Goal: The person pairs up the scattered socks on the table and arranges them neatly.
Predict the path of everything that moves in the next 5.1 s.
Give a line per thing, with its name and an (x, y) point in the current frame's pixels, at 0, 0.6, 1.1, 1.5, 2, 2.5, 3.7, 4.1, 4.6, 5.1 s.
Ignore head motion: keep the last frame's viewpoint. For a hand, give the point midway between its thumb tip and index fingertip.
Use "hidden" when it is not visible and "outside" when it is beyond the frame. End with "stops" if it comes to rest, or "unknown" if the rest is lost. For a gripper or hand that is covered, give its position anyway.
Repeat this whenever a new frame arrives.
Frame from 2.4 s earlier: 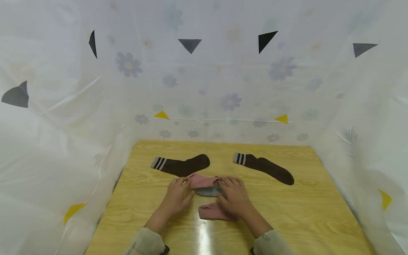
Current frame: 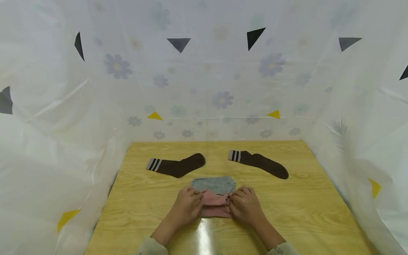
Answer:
pink ankle sock: (214, 198) (215, 204) (215, 206) (215, 207) (214, 207) (214, 207) (215, 209) stops
left hand: (206, 199) (205, 205) (205, 209) (204, 209) (204, 211) (203, 211) (204, 212) (205, 208) (211, 203) (217, 198)
right hand: (232, 201) (234, 204) (232, 204) (233, 205) (233, 206) (233, 207) (235, 206) (239, 202) (250, 196) (258, 194)

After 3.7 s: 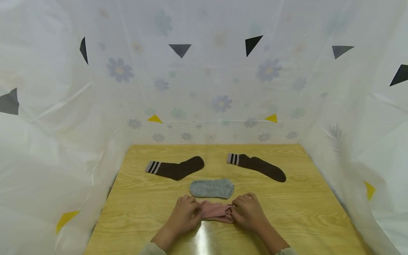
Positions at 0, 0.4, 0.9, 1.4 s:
left hand: (203, 213) (204, 210) (210, 205) (215, 200)
right hand: (233, 207) (238, 204) (248, 198) (256, 196)

